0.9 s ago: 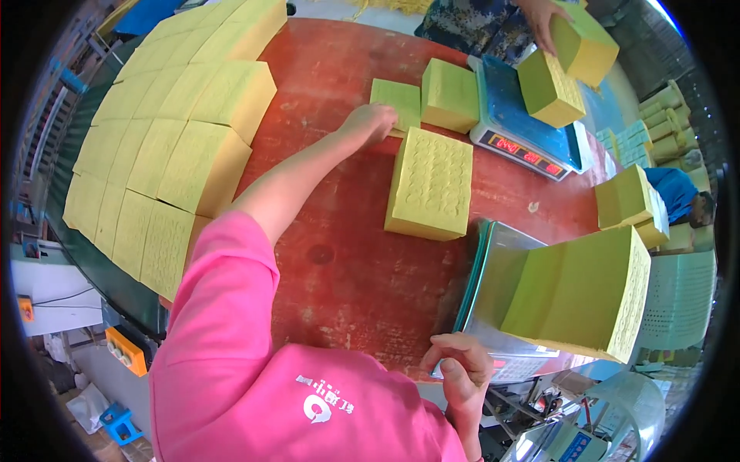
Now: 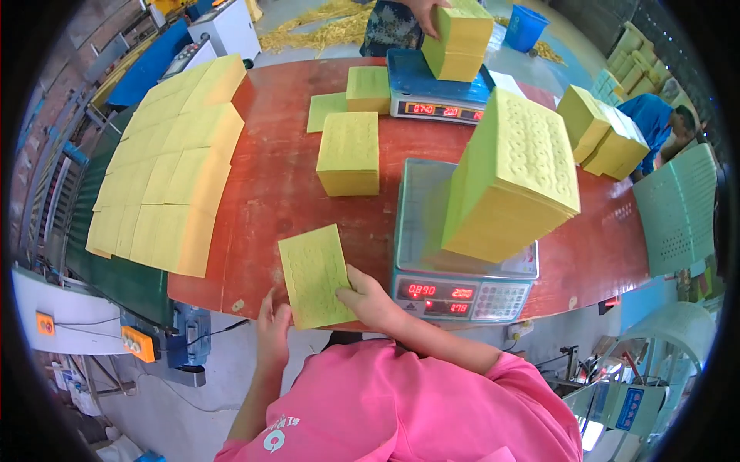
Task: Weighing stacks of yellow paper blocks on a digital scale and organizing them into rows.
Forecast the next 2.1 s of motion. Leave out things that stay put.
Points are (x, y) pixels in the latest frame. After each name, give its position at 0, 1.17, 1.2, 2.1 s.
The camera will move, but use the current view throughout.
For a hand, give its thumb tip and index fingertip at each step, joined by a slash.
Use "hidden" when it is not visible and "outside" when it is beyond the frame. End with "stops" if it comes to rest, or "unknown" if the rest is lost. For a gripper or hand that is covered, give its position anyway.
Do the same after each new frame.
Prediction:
thin bundle of yellow paper sheets: (316, 276) (525, 135) (524, 136) hidden
left hand: (282, 306)/(273, 289) (498, 118)/(482, 134) (496, 118)/(480, 133) (312, 227)/(322, 246)
right hand: (338, 293)/(328, 271) (553, 152)/(560, 126) (552, 152)/(559, 127) (558, 258)/(554, 244)

